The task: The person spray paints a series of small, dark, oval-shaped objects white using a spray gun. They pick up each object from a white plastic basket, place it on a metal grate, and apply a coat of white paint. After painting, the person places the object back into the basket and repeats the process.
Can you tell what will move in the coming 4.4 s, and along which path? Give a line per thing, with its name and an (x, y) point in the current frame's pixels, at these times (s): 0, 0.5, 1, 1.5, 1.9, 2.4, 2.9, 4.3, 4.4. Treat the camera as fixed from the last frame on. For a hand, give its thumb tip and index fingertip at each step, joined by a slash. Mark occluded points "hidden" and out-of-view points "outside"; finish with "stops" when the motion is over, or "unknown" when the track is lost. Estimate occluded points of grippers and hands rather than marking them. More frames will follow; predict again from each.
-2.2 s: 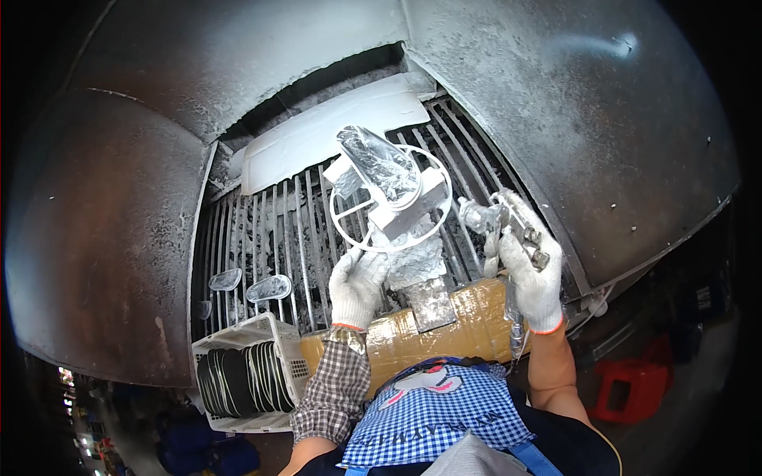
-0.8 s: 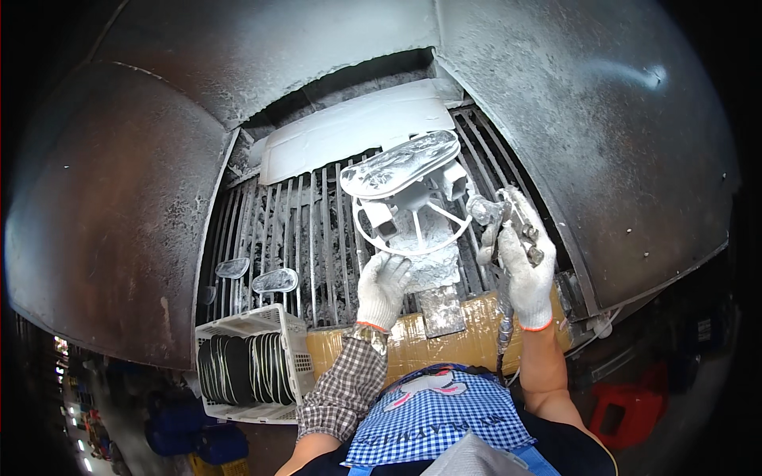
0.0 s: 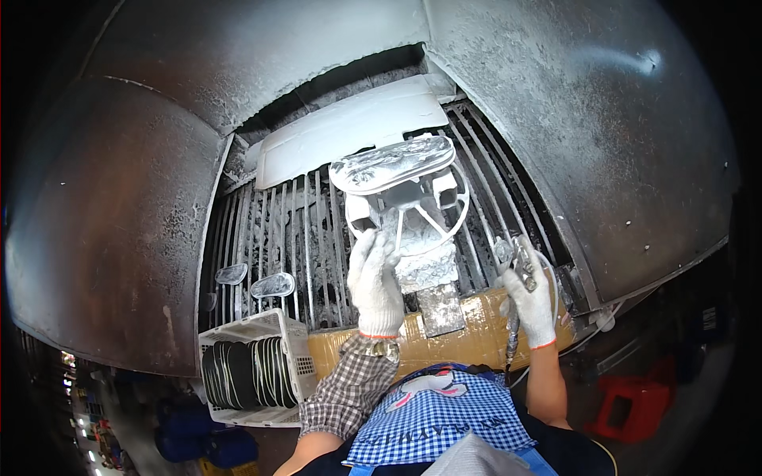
metal spray gun: (518, 259) (508, 285) (489, 298) (490, 301) (484, 303) (472, 303) (462, 314) (410, 333) (408, 337)
film-wrapped shoe sole: (392, 164) (388, 165) (301, 203) (337, 278) (318, 254) (300, 265) stops
left hand: (377, 249)/(373, 232) (421, 183)/(410, 168) (305, 214)/(304, 203) (338, 283)/(341, 276) (319, 261)/(328, 261) (357, 311)/(363, 307) (248, 373)/(233, 373) (255, 374)/(223, 367) (260, 377)/(227, 365)
right hand: (505, 272)/(521, 239) (496, 302)/(504, 273) (483, 314)/(488, 291) (481, 316)/(484, 296) (477, 316)/(480, 302) (467, 317)/(467, 298) (456, 326)/(455, 306) (408, 349)/(412, 330) (403, 350)/(407, 333)

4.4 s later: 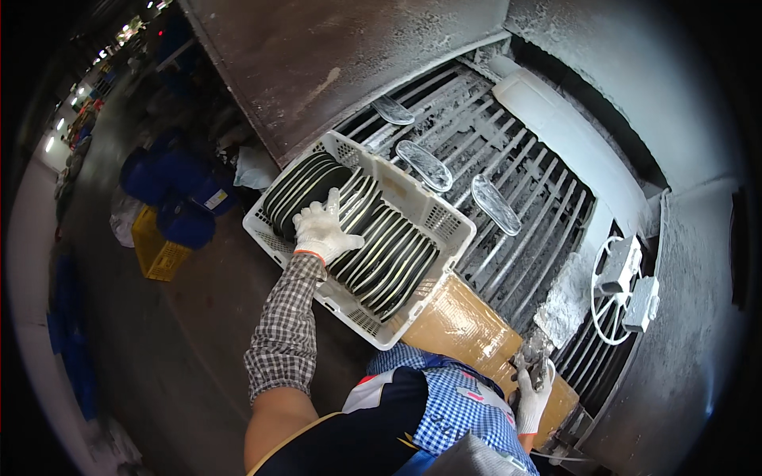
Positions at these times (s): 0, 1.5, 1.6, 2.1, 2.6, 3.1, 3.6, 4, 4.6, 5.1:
metal spray gun: (535, 365) (551, 379) (551, 379) (551, 382) (549, 380) (549, 381) (550, 383) (549, 382) (547, 385) (539, 387)
bunch of wrapped black soles: (395, 264) (420, 249) (422, 249) (405, 261) (418, 262) (425, 267) (420, 269) (427, 265) stops
left hand: (359, 243)/(330, 191) (413, 273)/(416, 229) (405, 260)/(413, 230) (401, 253)/(393, 228) (415, 264)/(395, 240) (430, 259)/(414, 239) (410, 241)/(397, 227) (317, 226)/(291, 204) (301, 216)/(288, 210) (293, 190)/(282, 183)
right hand: (524, 370)/(533, 360) (541, 380)/(546, 372) (541, 380)/(546, 371) (543, 383)/(547, 377) (542, 380)/(549, 372) (539, 381)/(547, 373) (541, 382)/(550, 372) (542, 380)/(548, 372) (537, 385)/(543, 373) (529, 389)/(542, 374)

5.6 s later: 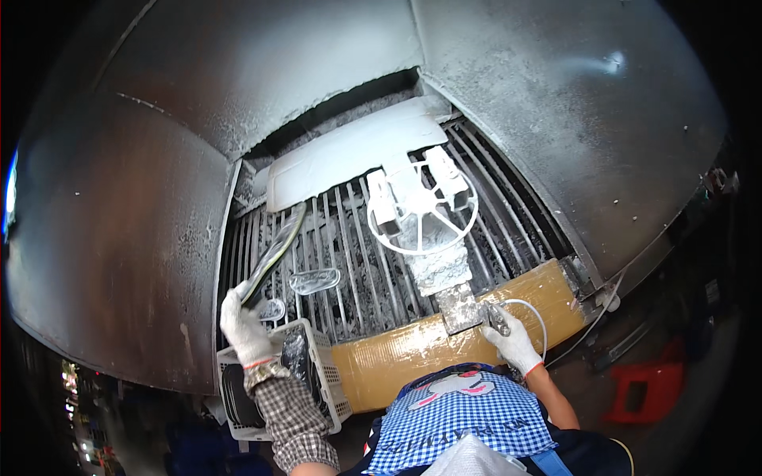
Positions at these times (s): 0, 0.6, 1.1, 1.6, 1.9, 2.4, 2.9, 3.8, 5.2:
metal spray gun: (495, 319) (517, 318) (517, 317) (521, 320) (519, 319) (525, 310) (466, 252) (462, 215) (519, 202)
film-wrapped shoe sole: (273, 252) (417, 159) (412, 167) (410, 171) stops
left hand: (237, 290)/(238, 285) (372, 177)/(369, 174) (369, 180)/(351, 159) (370, 186)/(359, 173) (368, 188)/(359, 175) (350, 225)/(341, 221) (422, 258)/(426, 243) (429, 255)/(437, 245) (388, 258)/(398, 249)
right hand: (485, 331)/(493, 308) (507, 328)/(513, 310) (509, 325)/(509, 308) (511, 328)/(514, 308) (510, 328)/(514, 306) (517, 319)/(528, 293) (460, 267)/(458, 230) (455, 224)/(456, 194) (514, 201)/(515, 179)

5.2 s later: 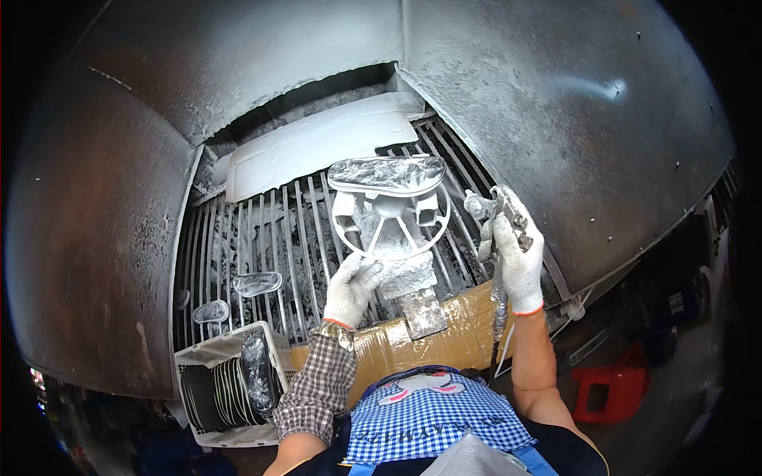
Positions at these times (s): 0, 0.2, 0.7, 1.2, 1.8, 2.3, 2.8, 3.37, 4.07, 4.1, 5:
metal spray gun: (500, 217) (506, 218) (510, 234) (499, 238) (465, 229) (478, 211) (455, 223) (474, 220) (494, 227) (498, 228) (499, 254)
left hand: (353, 262)/(363, 252) (341, 258)/(351, 249) (377, 264)/(387, 253) (349, 263)/(360, 250) (319, 247)/(327, 241) (309, 237)/(317, 231) (337, 253)/(347, 251) (361, 257)/(377, 251) (330, 252)/(344, 249) (327, 252)/(341, 249) (345, 256)/(360, 249)
right hand: (496, 216)/(497, 192) (503, 218)/(505, 193) (505, 239)/(508, 211) (497, 246)/(495, 215) (459, 237)/(458, 207) (470, 217)/(475, 189) (450, 233)/(449, 203) (462, 228)/(473, 198) (485, 233)/(493, 204) (489, 234)/(497, 205) (497, 265)/(498, 231)

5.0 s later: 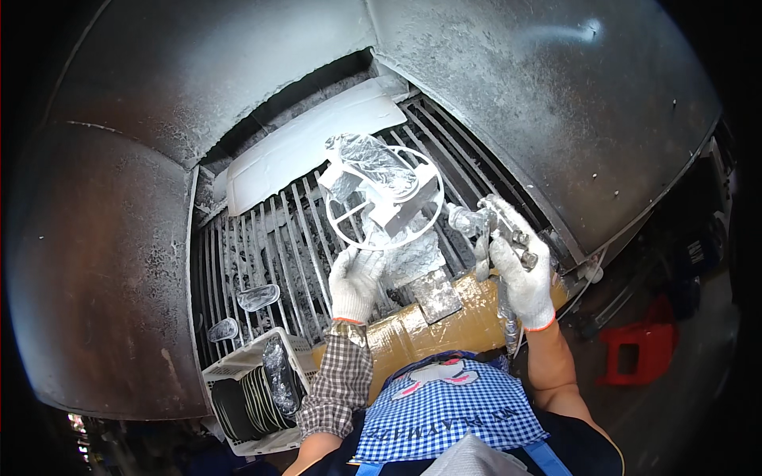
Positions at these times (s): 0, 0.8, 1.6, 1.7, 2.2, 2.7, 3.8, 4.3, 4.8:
metal spray gun: (493, 228) (456, 218) (450, 205) (444, 220) (501, 266) (507, 285) (494, 300) (484, 304) (480, 306)
film-wrapped shoe sole: (373, 167) (368, 169) (366, 166) (364, 166) (367, 163) (367, 163) (334, 183) (316, 282) (306, 278)
left hand: (344, 252)/(359, 242) (301, 231)/(315, 229) (315, 232)/(324, 234) (332, 242)/(340, 246) (413, 263)/(421, 256) (393, 192)/(394, 188) (348, 189)/(350, 185) (319, 285)/(323, 278) (310, 281)/(318, 282)
right hand: (491, 241)/(489, 204) (453, 226)/(446, 194) (443, 219)/(442, 182) (438, 236)/(436, 197) (496, 275)/(500, 247) (502, 294)/(510, 268) (488, 316)/(488, 283) (477, 317)/(475, 298) (475, 321)/(473, 299)

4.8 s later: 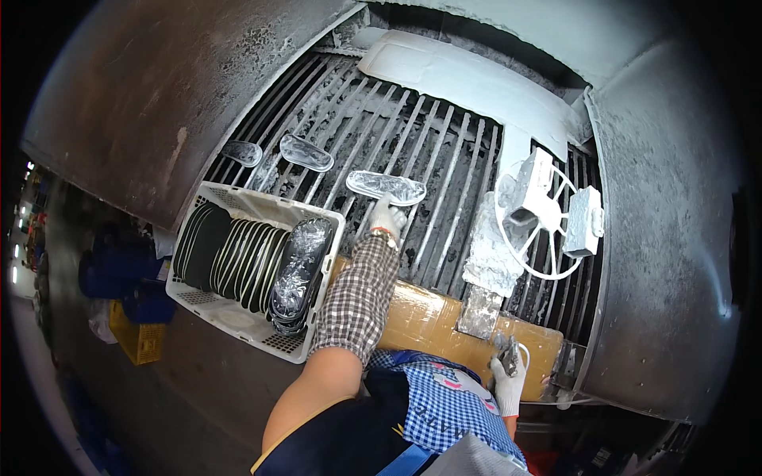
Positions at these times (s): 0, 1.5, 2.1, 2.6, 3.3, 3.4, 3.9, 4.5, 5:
metal spray gun: (506, 355) (502, 350) (512, 348) (506, 346) (497, 348) (499, 348) (495, 341) stops
film-wrapped shoe sole: (386, 187) (370, 184) (370, 184) (370, 184) (368, 184) (368, 186) (366, 185) (378, 175) (408, 164)
film-wrapped black shoe sole: (302, 268) (292, 251) (394, 282) (393, 309) (411, 307) stops
left hand: (386, 192)/(393, 200) (278, 276)/(260, 260) (371, 291)/(369, 273) (372, 321)/(372, 298) (378, 197)/(353, 206) (377, 196)/(355, 208) (368, 187)/(342, 201) (380, 183)/(371, 181) (399, 175)/(390, 169)
right hand: (494, 362)/(504, 344) (491, 356)/(498, 337) (502, 354)/(519, 329) (497, 353)/(513, 326) (485, 356)/(502, 332) (486, 358)/(504, 332) (484, 349)/(502, 324) stops

